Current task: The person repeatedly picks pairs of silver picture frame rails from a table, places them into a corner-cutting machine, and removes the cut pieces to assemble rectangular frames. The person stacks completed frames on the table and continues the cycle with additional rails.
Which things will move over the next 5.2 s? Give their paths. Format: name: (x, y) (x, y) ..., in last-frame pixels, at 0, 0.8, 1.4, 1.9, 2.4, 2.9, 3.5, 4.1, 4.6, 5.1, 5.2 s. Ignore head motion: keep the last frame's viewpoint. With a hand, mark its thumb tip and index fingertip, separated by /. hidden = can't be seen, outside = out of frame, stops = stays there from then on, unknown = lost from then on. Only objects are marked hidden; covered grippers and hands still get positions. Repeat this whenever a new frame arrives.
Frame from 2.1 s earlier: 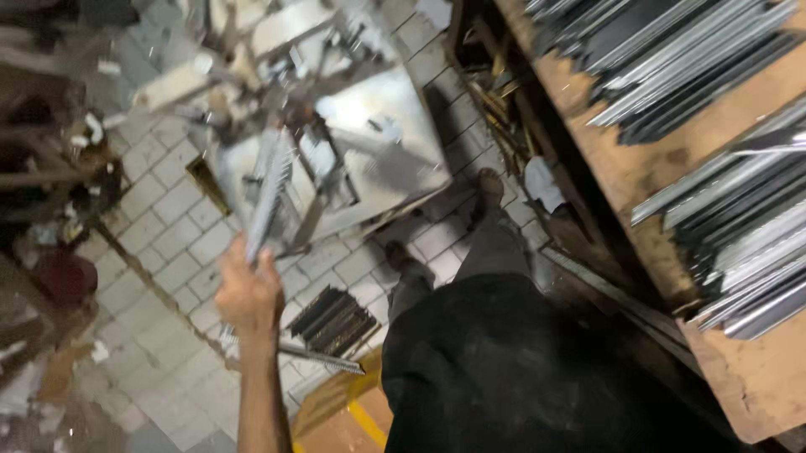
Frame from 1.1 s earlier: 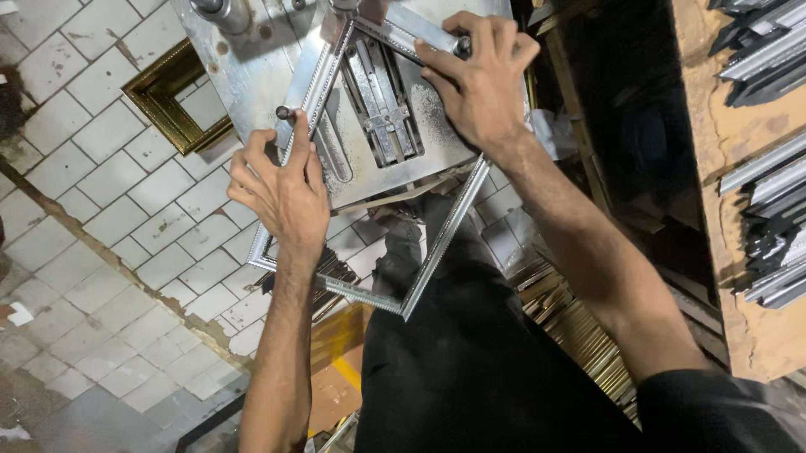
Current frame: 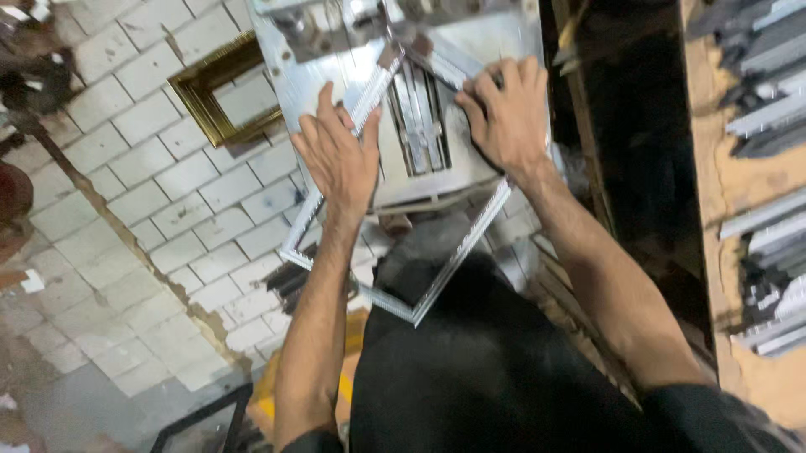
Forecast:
silver picture frame: (409, 182) (405, 179) (368, 229) (403, 230) (419, 187) (408, 181) (412, 187) (401, 198) (776, 35) outside outside
left hand: (375, 114)/(326, 82) (382, 261)/(345, 262) (284, 302)/(288, 296) (431, 87)/(414, 77) (367, 145)/(356, 124) (377, 116)/(363, 99) (379, 118)/(369, 105) (310, 197)/(268, 181) (522, 151)/(502, 98) (733, 50)/(722, 8) (740, 32)/(710, 12)
right hand: (459, 100)/(470, 93) (464, 75)/(479, 65) (423, 168)/(433, 139) (471, 269)/(469, 278) (483, 117)/(481, 94) (470, 105)/(464, 82) (461, 98)/(467, 81) (471, 148)/(481, 100) (696, 207)/(720, 194) outside outside

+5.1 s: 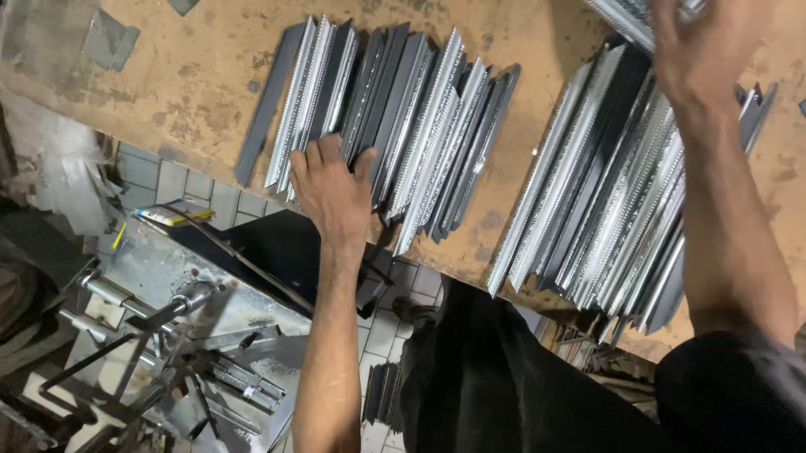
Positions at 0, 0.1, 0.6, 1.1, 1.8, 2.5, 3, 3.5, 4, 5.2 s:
silver picture frame: (645, 15) (666, 22) (666, 22) (666, 22) (666, 22) (666, 22) (666, 22) (666, 22) hidden hidden
short silver frame rail: (330, 94) (326, 98) (306, 252) (242, 394) (223, 348) (222, 345) (223, 354) (231, 360) outside hidden
long silver frame rail: hidden hidden (681, 199) (547, 189) (279, 323) (281, 316) (286, 319) (293, 328) (533, 79) (477, 181)
left hand: (373, 151)/(338, 142) (361, 144)/(334, 151) (325, 288)/(322, 285) (265, 425)/(247, 413) (241, 361)/(222, 358) (234, 356)/(219, 351) (241, 360)/(226, 355) (251, 373)/(238, 367) (336, 271)/(323, 257) (251, 390)/(234, 387)
right hand: outside (734, 53)/(758, 28) (668, 178)/(694, 177) (590, 223)/(584, 198) (276, 308)/(257, 306) (263, 310)/(248, 305) (273, 309)/(272, 302) (316, 319)/(280, 302) (542, 151)/(544, 102) (399, 304)/(385, 288)

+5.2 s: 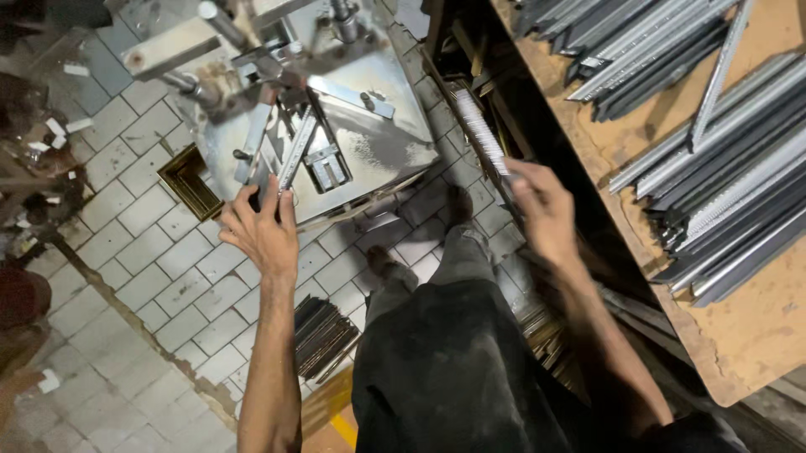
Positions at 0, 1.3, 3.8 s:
long silver frame rail: (720, 69) hidden (587, 190)
short silver frame rail: (295, 154) (285, 126) (309, 359)
long silver frame rail: (489, 145) (396, 124) (282, 213)
left hand: (286, 193)/(273, 180) (290, 145)/(278, 135) (272, 266)/(249, 246)
right hand: (514, 177)/(508, 158) (355, 117)/(356, 107) (581, 70)/(589, 33)

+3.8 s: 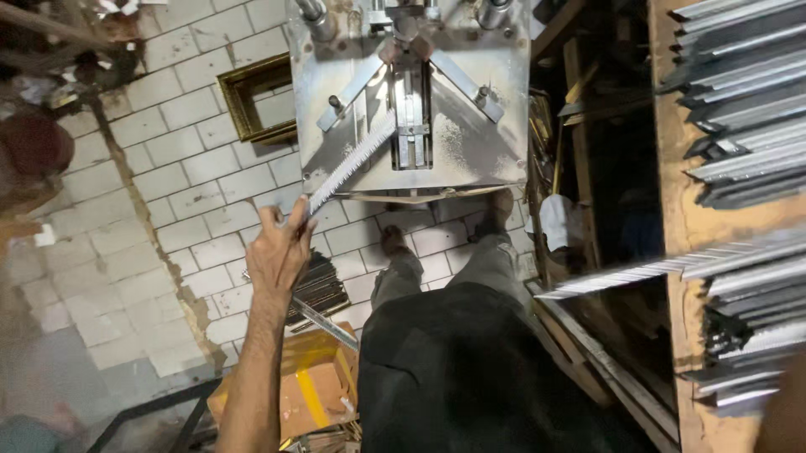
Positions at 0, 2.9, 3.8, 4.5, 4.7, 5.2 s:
silver picture frame: hidden (361, 208) (396, 183) (404, 182) stops
left hand: (316, 222)/(303, 195) (271, 257)/(273, 252) (372, 134)/(365, 115) (385, 112)/(359, 83) (387, 118)/(352, 89) (386, 118)/(355, 86)
right hand: (706, 146)/(734, 114) (452, 204)/(466, 187) (473, 137)/(474, 114) (466, 116)/(466, 104) (467, 123)/(467, 112) (467, 131)/(466, 117)

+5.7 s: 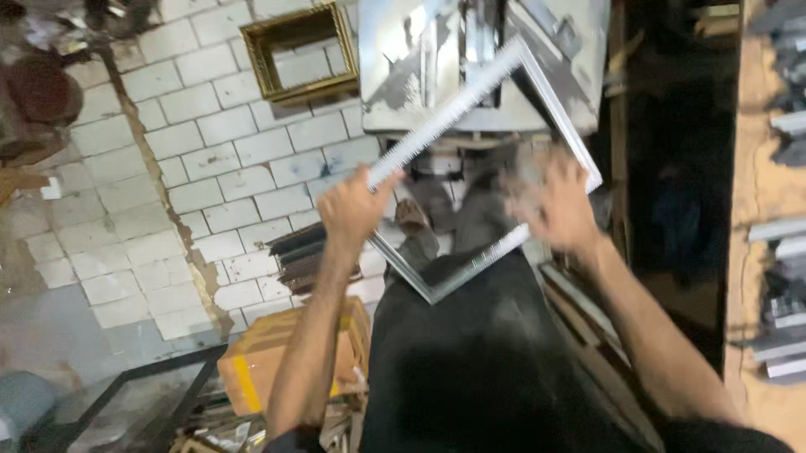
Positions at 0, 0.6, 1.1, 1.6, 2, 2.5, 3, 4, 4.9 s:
silver picture frame: (476, 170) hidden hidden hidden hidden hidden hidden hidden outside
left hand: (402, 168)/(368, 171) (579, 232)/(605, 210) (480, 259)/(466, 243) (400, 277)/(393, 268) (405, 294)/(400, 288) (412, 299)/(408, 297) (400, 297)/(399, 299) (412, 294)/(410, 293) (795, 126)/outside
right hand: (516, 207)/(514, 182) (773, 229)/(783, 221) (758, 173)/(765, 164) unknown

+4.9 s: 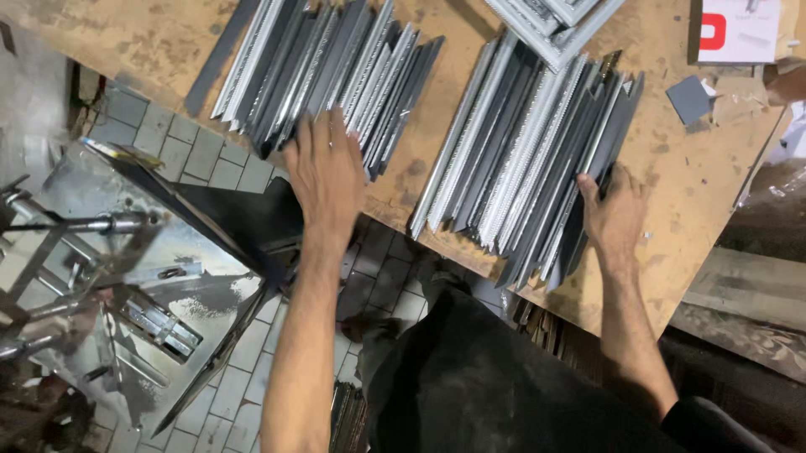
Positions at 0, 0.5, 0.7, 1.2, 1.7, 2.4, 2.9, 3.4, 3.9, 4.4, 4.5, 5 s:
short silver frame rail: (338, 69) (345, 67) (315, 148) (148, 352) (139, 324) hidden hidden (149, 311) (149, 306) (156, 303) (149, 310) (152, 314)
long silver frame rail: (602, 170) (609, 192) (655, 181) (300, 250) (244, 248) (233, 230) (226, 217) (231, 261) (245, 251) (248, 251) (243, 256) (233, 263)
left hand: (351, 140)/(332, 115) (315, 115)/(305, 103) (305, 208)/(293, 200) (202, 372)/(175, 363) (172, 337)/(149, 332) unknown
right hand: (582, 171)/(620, 161) (614, 183)/(614, 178) (657, 176)/(647, 169) (296, 255)/(283, 247) (237, 261)/(218, 254) unknown

